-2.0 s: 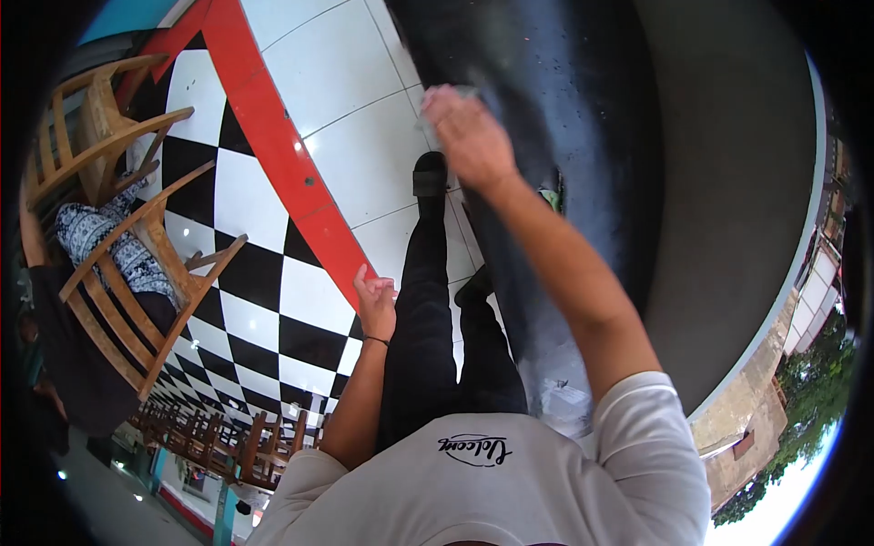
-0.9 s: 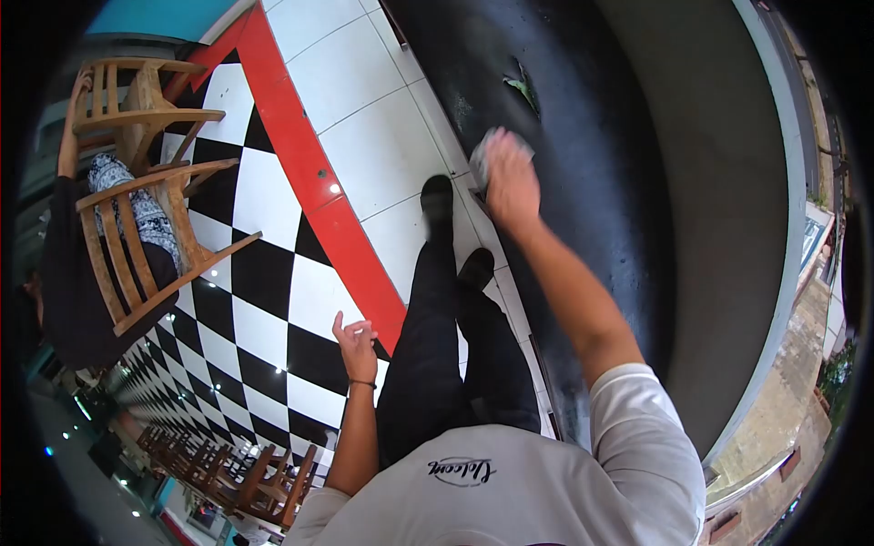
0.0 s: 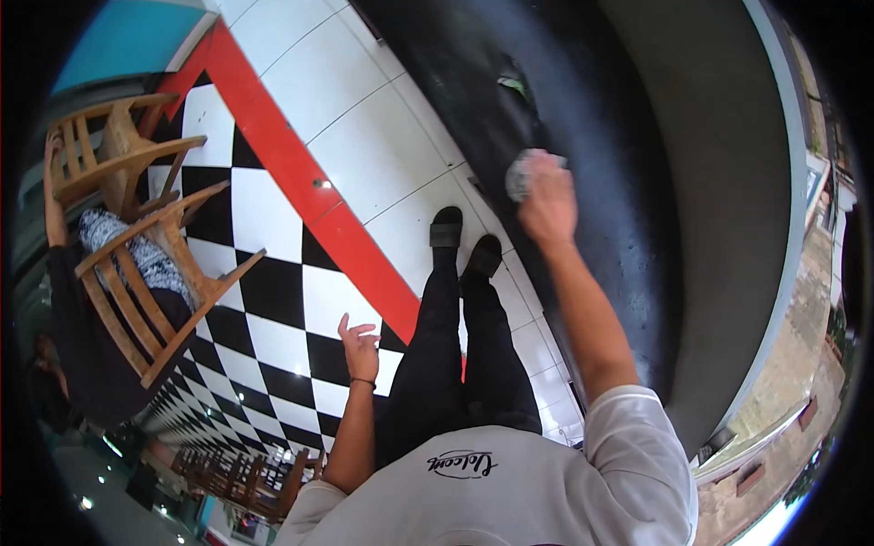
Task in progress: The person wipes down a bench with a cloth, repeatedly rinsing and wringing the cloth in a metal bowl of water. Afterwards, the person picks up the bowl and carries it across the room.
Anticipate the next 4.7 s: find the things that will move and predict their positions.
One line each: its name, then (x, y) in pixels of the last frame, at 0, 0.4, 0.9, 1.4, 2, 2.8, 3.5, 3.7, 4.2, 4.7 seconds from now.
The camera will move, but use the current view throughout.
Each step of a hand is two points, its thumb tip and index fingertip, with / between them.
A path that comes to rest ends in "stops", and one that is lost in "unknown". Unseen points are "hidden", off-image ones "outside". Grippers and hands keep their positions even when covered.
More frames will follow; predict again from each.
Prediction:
grey cloth: (527, 175) (493, 215) (628, 500) (631, 525) (688, 501) (707, 445) (713, 468) (720, 464) (721, 470) (726, 474)
left hand: (369, 337)/(347, 315) (367, 337)/(348, 312) (472, 376)/(468, 349) (621, 458)/(641, 442) (670, 453)/(687, 440) (633, 476)/(638, 465) (650, 474)/(657, 464) stops
right hand: (535, 189)/(534, 157) (497, 223)/(494, 196) (658, 491)/(647, 507) (645, 524)/(649, 521) (688, 507)/(694, 498) (702, 447)/(710, 436) (720, 466)/(719, 464) (725, 463)/(722, 463) (740, 466)/(729, 472) (744, 471)/(735, 471)

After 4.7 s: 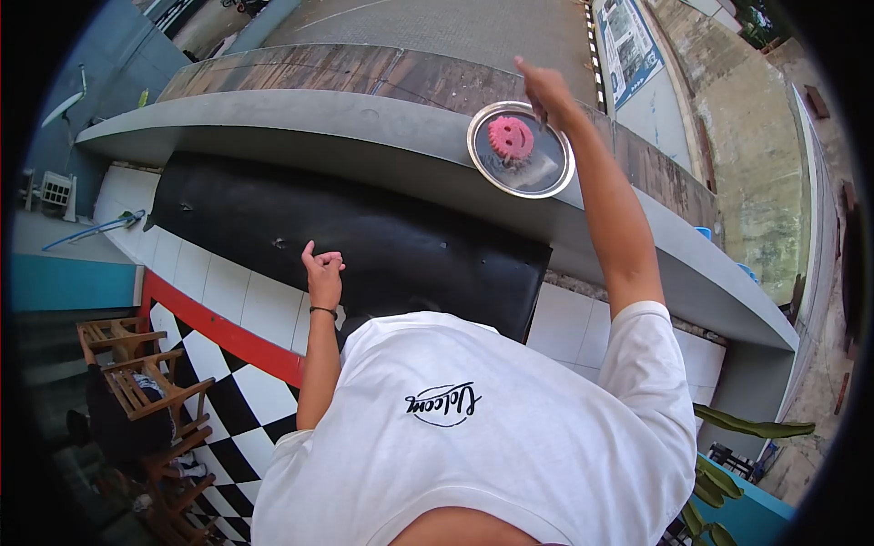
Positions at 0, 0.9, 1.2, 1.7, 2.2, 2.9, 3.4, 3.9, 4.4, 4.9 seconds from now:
grey cloth: (541, 115) (523, 126) (521, 136) (566, 74) (394, 252) (528, 293) (365, 228) (398, 244) (475, 288) (428, 298)
left hand: (336, 258)/(314, 243) (342, 232)/(321, 212) (343, 228)/(322, 209) (341, 227)/(326, 204) (382, 259)/(385, 256) (368, 105)/(357, 83) (382, 105)/(364, 77) (383, 100)/(366, 75) (383, 99)/(365, 73) (374, 93)/(362, 71)
right hand: (516, 65)/(528, 89) (512, 100)/(512, 115) (512, 105)/(515, 118) (557, 66)/(550, 64) (387, 261)/(399, 256) (518, 296)/(531, 291) (362, 248)/(374, 234) (369, 244)/(395, 239) (459, 293)/(477, 288) (413, 301)/(435, 296)

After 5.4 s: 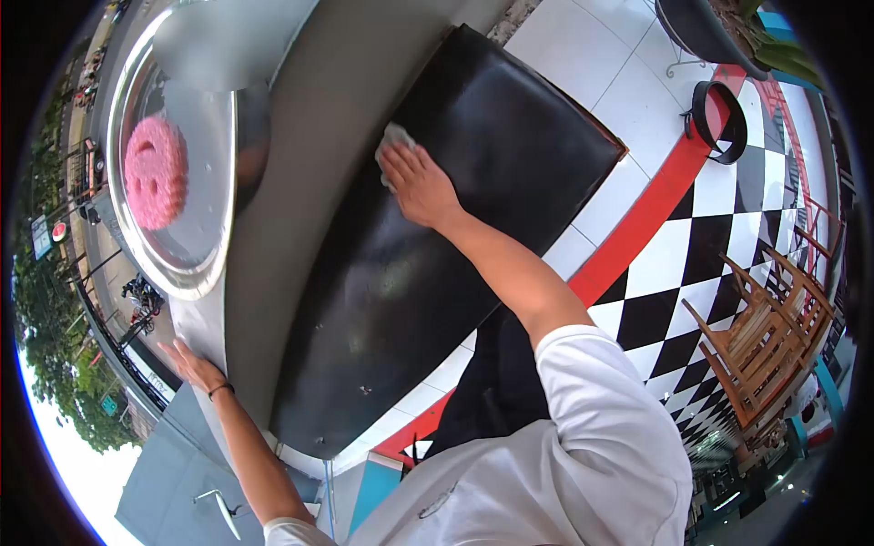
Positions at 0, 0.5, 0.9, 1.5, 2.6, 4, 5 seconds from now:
grey cloth: (395, 147) (428, 175) (573, 120) (594, 160) outside (216, 59) (165, 105)
right hand: (403, 168)/(399, 138) (437, 206)/(429, 176) (569, 141)/(587, 121) (590, 174)/(610, 163) unknown

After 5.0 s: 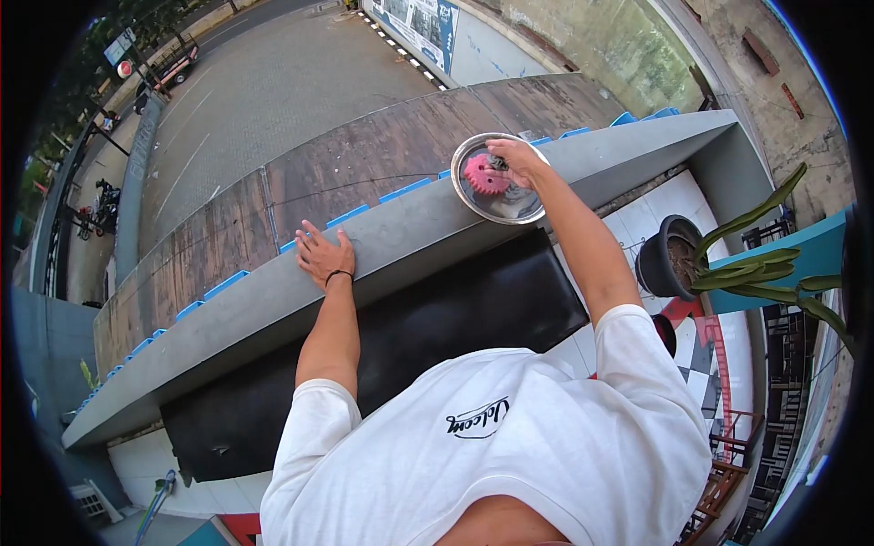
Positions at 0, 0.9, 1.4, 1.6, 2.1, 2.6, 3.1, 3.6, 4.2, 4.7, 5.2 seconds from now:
grey cloth: (500, 165) (511, 198) stops
left hand: (339, 233)/(303, 222) (338, 232)/(303, 222) (340, 230)/(304, 220) (338, 232)/(304, 222) (337, 232)/(304, 221) (338, 232)/(305, 220) (391, 257)/(363, 235) (574, 504)/(597, 496) outside outside/(614, 538) (587, 415)/(600, 394)
right hand: (488, 144)/(486, 147) (482, 124)/(487, 140) (495, 132)/(501, 136) (508, 94)/(516, 116) (501, 142)/(504, 146) (562, 163)/(545, 159) (650, 508)/(655, 501) outside outside outside (669, 432)/(677, 411)

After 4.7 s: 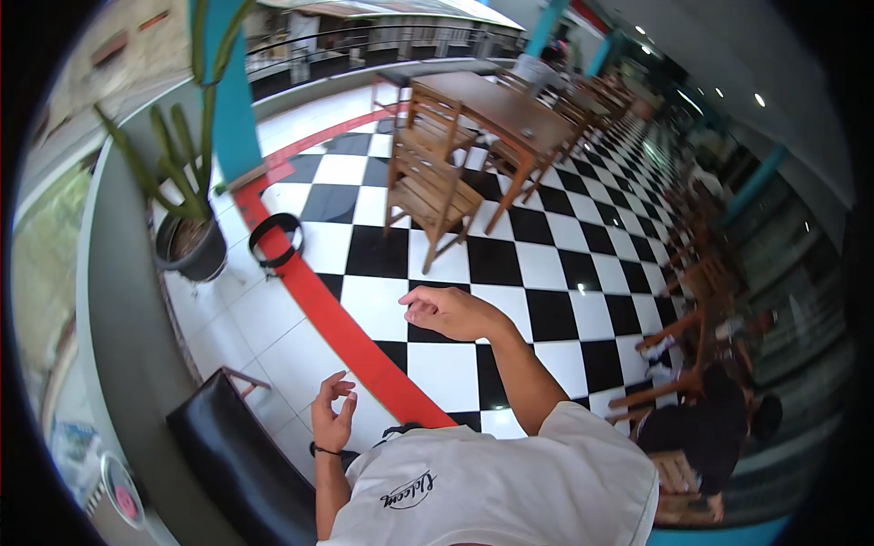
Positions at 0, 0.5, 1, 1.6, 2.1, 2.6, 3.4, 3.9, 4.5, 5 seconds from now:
grey cloth: (136, 481) (136, 481) (136, 481) (139, 480) (140, 467) (168, 443) (288, 316) (501, 244) (599, 204) (625, 173)
round metal bowl: (122, 491) (122, 491) (122, 491) (125, 490) (127, 482) (147, 458) (253, 300) (497, 209) (601, 177) (627, 153)
left hand: (353, 395)/(342, 374) (213, 454)/(202, 435) (192, 532)/(190, 542) (192, 508)/(201, 526) (147, 509)/(150, 497) (166, 490)/(163, 481) (222, 328)/(233, 315) (449, 209)/(454, 209) (576, 171)/(578, 177) (609, 149)/(610, 153)
right hand: (407, 316)/(406, 303) (193, 371)/(185, 355) (128, 467)/(134, 450) (136, 477)/(136, 477) (138, 463)/(136, 463) (166, 441)/(164, 435) (300, 316)/(311, 294) (538, 259)/(548, 254) (633, 241)/(624, 256) (646, 194)/(643, 201)

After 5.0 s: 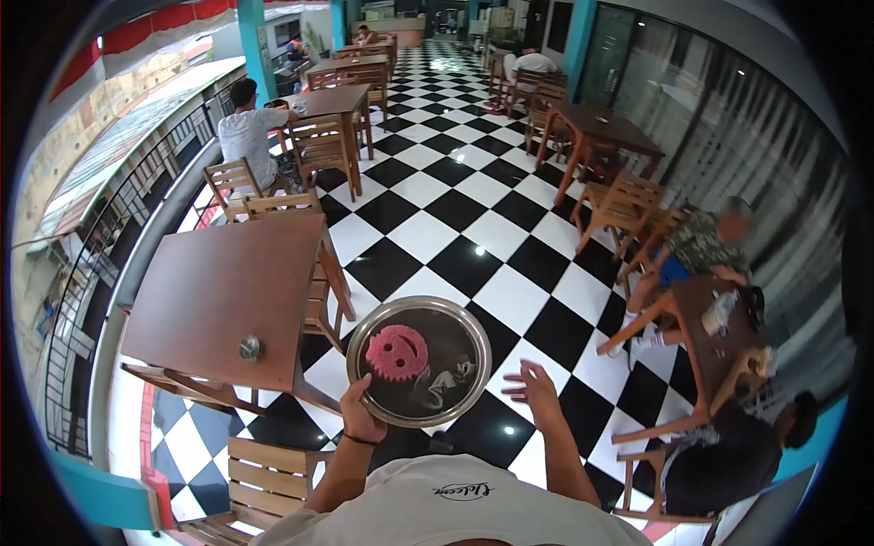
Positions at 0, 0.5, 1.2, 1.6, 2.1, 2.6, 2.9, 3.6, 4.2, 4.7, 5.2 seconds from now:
grey cloth: (447, 382) (440, 188) (446, 100) (447, 83) (445, 66) (447, 55) (445, 51) (443, 41) (439, 38) (442, 35) (445, 33)
round metal bowl: (418, 362) (423, 179) (435, 96) (438, 80) (439, 64) (441, 54) (440, 50) (440, 40) (437, 37) (439, 34) (442, 33)
left hand: (369, 375)/(380, 357) (390, 184)/(395, 182) (418, 95)/(419, 97) (424, 80)/(426, 81) (428, 63)/(430, 65) (433, 53)/(434, 54) (432, 49)/(433, 51) (434, 39)/(434, 40) (431, 36)/(431, 38) (434, 34)/(434, 35) (438, 32)/(438, 33)
right hand: (524, 367)/(519, 363) (515, 293)/(507, 299) (505, 195)/(508, 199) (481, 103)/(482, 107) (485, 134)/(487, 138) (471, 74)/(472, 77) (471, 95)/(473, 97) (464, 71)/(465, 72) (461, 69)/(461, 70) (461, 59)/(462, 60) (460, 59)/(462, 61)

